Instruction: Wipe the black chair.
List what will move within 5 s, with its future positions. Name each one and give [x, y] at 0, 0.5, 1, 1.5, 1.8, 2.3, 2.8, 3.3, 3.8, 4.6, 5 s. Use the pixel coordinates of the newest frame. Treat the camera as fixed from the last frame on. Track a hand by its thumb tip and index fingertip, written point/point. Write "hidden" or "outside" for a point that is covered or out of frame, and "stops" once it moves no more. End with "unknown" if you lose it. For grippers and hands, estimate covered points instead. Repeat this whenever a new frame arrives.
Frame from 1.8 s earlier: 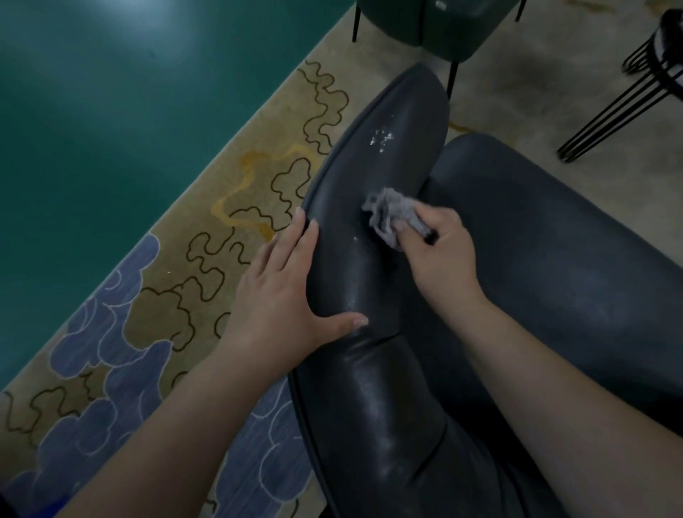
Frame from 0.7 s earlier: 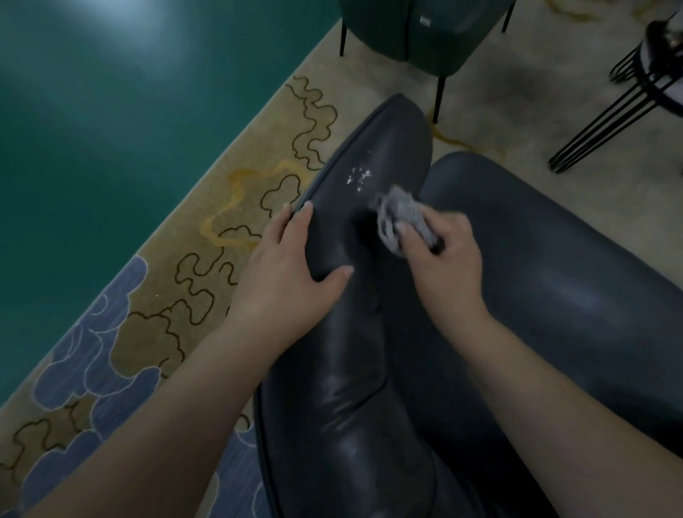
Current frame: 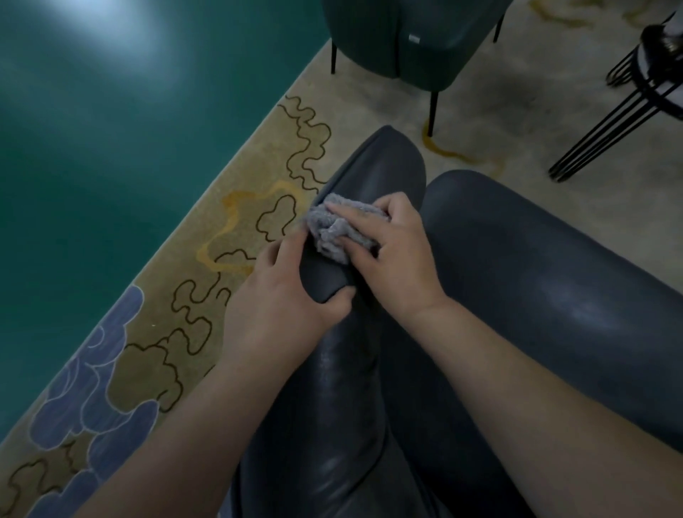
crumpled gray cleaning cloth: [338, 225] [341, 226] [337, 216] [356, 208] [371, 199] [354, 204] [401, 234] [390, 315] [384, 336] [390, 350] [438, 383]
left hand: [353, 284]/[307, 221] [351, 285]/[306, 219] [349, 287]/[303, 221] [352, 286]/[310, 213] [352, 283]/[308, 210] [352, 284]/[310, 211] [352, 283]/[311, 211] [353, 285]/[314, 214] [351, 284]/[312, 215] [351, 284]/[309, 215] [334, 349]/[302, 278]
right hand: [337, 234]/[330, 196] [332, 230]/[332, 196] [309, 227]/[331, 196] [338, 199]/[356, 187] [355, 190]/[373, 197] [338, 185]/[361, 195] [400, 208]/[410, 225] [386, 297]/[391, 315] [380, 318]/[385, 334] [391, 324]/[401, 346] [435, 353]/[447, 368]

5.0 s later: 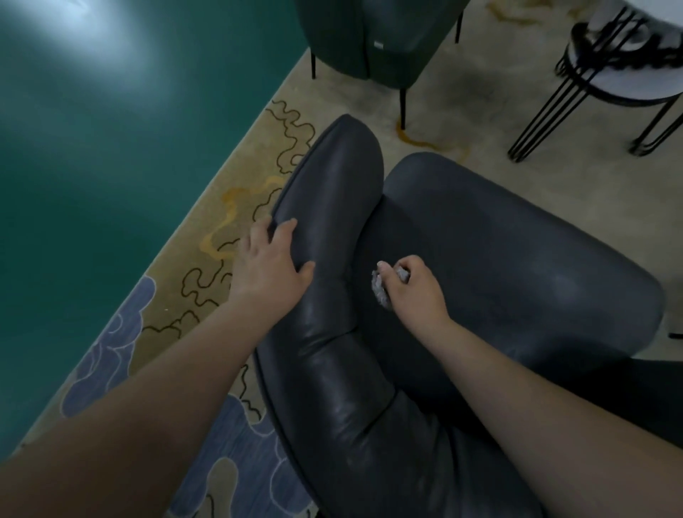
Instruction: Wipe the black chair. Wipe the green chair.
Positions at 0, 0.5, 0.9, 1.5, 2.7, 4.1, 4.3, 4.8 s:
crumpled gray cleaning cloth: [385, 283] [377, 273] [308, 267] [236, 217] [280, 4] outside outside outside
left hand: [312, 259]/[289, 215] [275, 284]/[257, 241] [187, 292]/[178, 241] [127, 249]/[128, 199] [195, 5]/outside outside outside outside
right hand: [381, 261]/[392, 274] [371, 247]/[389, 259] [298, 240]/[323, 255] [223, 190]/[251, 207] outside/[291, 1] outside outside outside

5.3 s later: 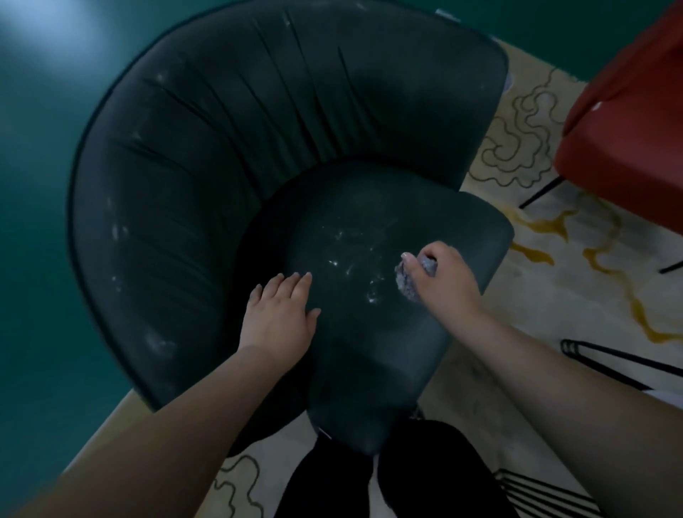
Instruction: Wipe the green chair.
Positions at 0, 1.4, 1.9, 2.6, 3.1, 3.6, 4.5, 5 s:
crumpled gray cleaning cloth: [412, 274] [335, 250] [337, 227] [310, 239] [316, 233] [333, 225] [351, 237] [331, 279]
left hand: [318, 303]/[305, 267] [321, 279]/[303, 262] [321, 279]/[304, 263] [321, 275]/[300, 258] [323, 273]/[301, 257] [323, 272]/[301, 256] [323, 278]/[306, 258] [328, 297]/[308, 272]
right hand: [405, 253]/[418, 267] [343, 256]/[328, 244] [340, 232]/[330, 219] [314, 246]/[307, 236] [325, 239]/[305, 222] [331, 227]/[332, 220] [348, 235]/[356, 231] [326, 281]/[333, 275]

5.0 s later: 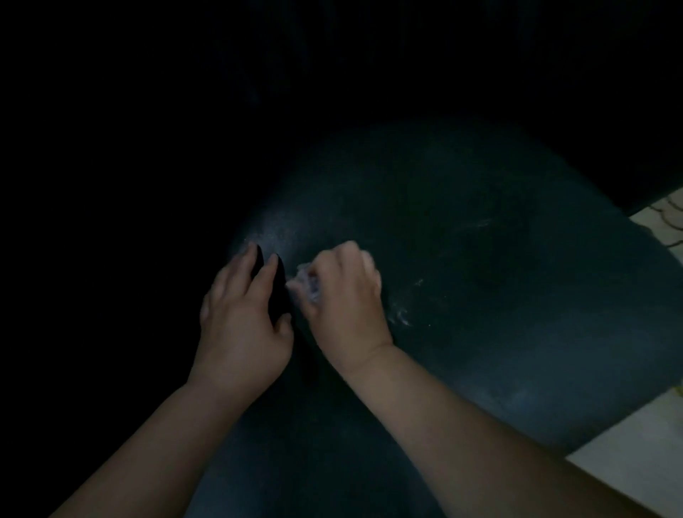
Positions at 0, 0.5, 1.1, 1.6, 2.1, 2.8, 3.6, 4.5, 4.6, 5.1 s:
crumpled gray cleaning cloth: [306, 283] [341, 276] [449, 224] [502, 202] [426, 252] [421, 291] [374, 334] [360, 348] [428, 323] [339, 387]
left hand: [288, 313]/[271, 249] [308, 337]/[280, 267] [336, 314]/[317, 249] [334, 318]/[317, 253] [329, 323]/[317, 258] [296, 377]/[288, 311] [259, 401]/[260, 339] [282, 405]/[260, 343] [287, 401]/[263, 342] [275, 426]/[266, 362]
right hand: [293, 283]/[314, 277] [337, 284]/[353, 270] [438, 219]/[458, 218] [500, 193]/[519, 195] [422, 247]/[439, 250] [417, 285]/[434, 285] [367, 331]/[387, 329] [357, 350]/[373, 341] [420, 318]/[436, 314] [335, 399]/[350, 389]

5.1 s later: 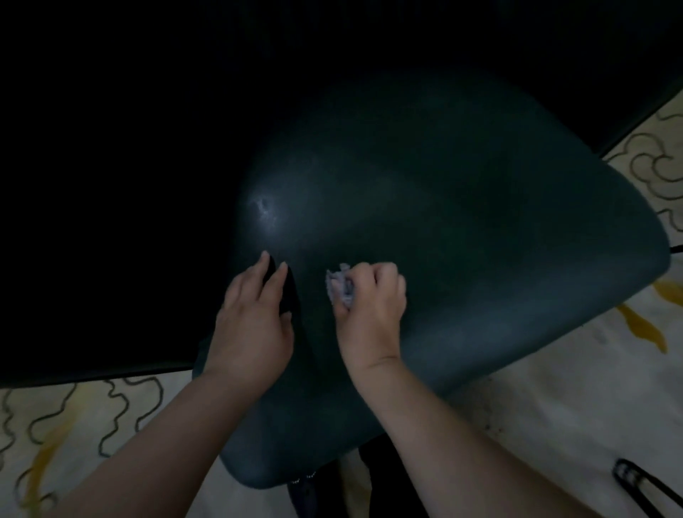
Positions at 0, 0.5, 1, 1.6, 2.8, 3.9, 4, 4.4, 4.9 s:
crumpled gray cleaning cloth: [340, 286] [368, 251] [319, 167] outside outside outside outside outside outside
left hand: [287, 312]/[280, 261] [251, 298]/[251, 251] [24, 132]/[54, 70] outside outside outside outside outside outside
right hand: [337, 298]/[350, 285] [358, 236]/[373, 234] [304, 148]/[320, 145] outside outside outside outside outside outside

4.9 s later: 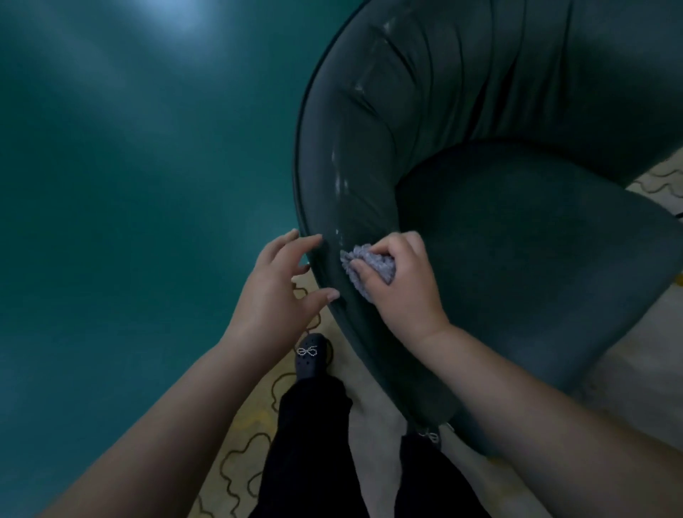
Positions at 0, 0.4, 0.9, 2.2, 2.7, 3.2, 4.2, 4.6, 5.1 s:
crumpled gray cleaning cloth: [368, 269] [376, 230] [389, 222] [363, 158] [394, 163] [396, 163] [408, 177] [402, 160] [357, 84]
left hand: [336, 292]/[322, 234] [309, 200]/[294, 166] [319, 213]/[313, 185] [325, 197]/[290, 124] [330, 184]/[310, 98] [336, 181]/[317, 88] [335, 177]/[318, 88] [334, 150]/[326, 57] [322, 121]/[343, 28]
right hand: [356, 264]/[371, 258] [368, 218]/[380, 225] [377, 209]/[393, 220] [344, 152]/[366, 154] [382, 150]/[397, 163] [386, 153]/[397, 167] [402, 163]/[408, 178] [398, 149]/[404, 160] [346, 80]/[360, 76]

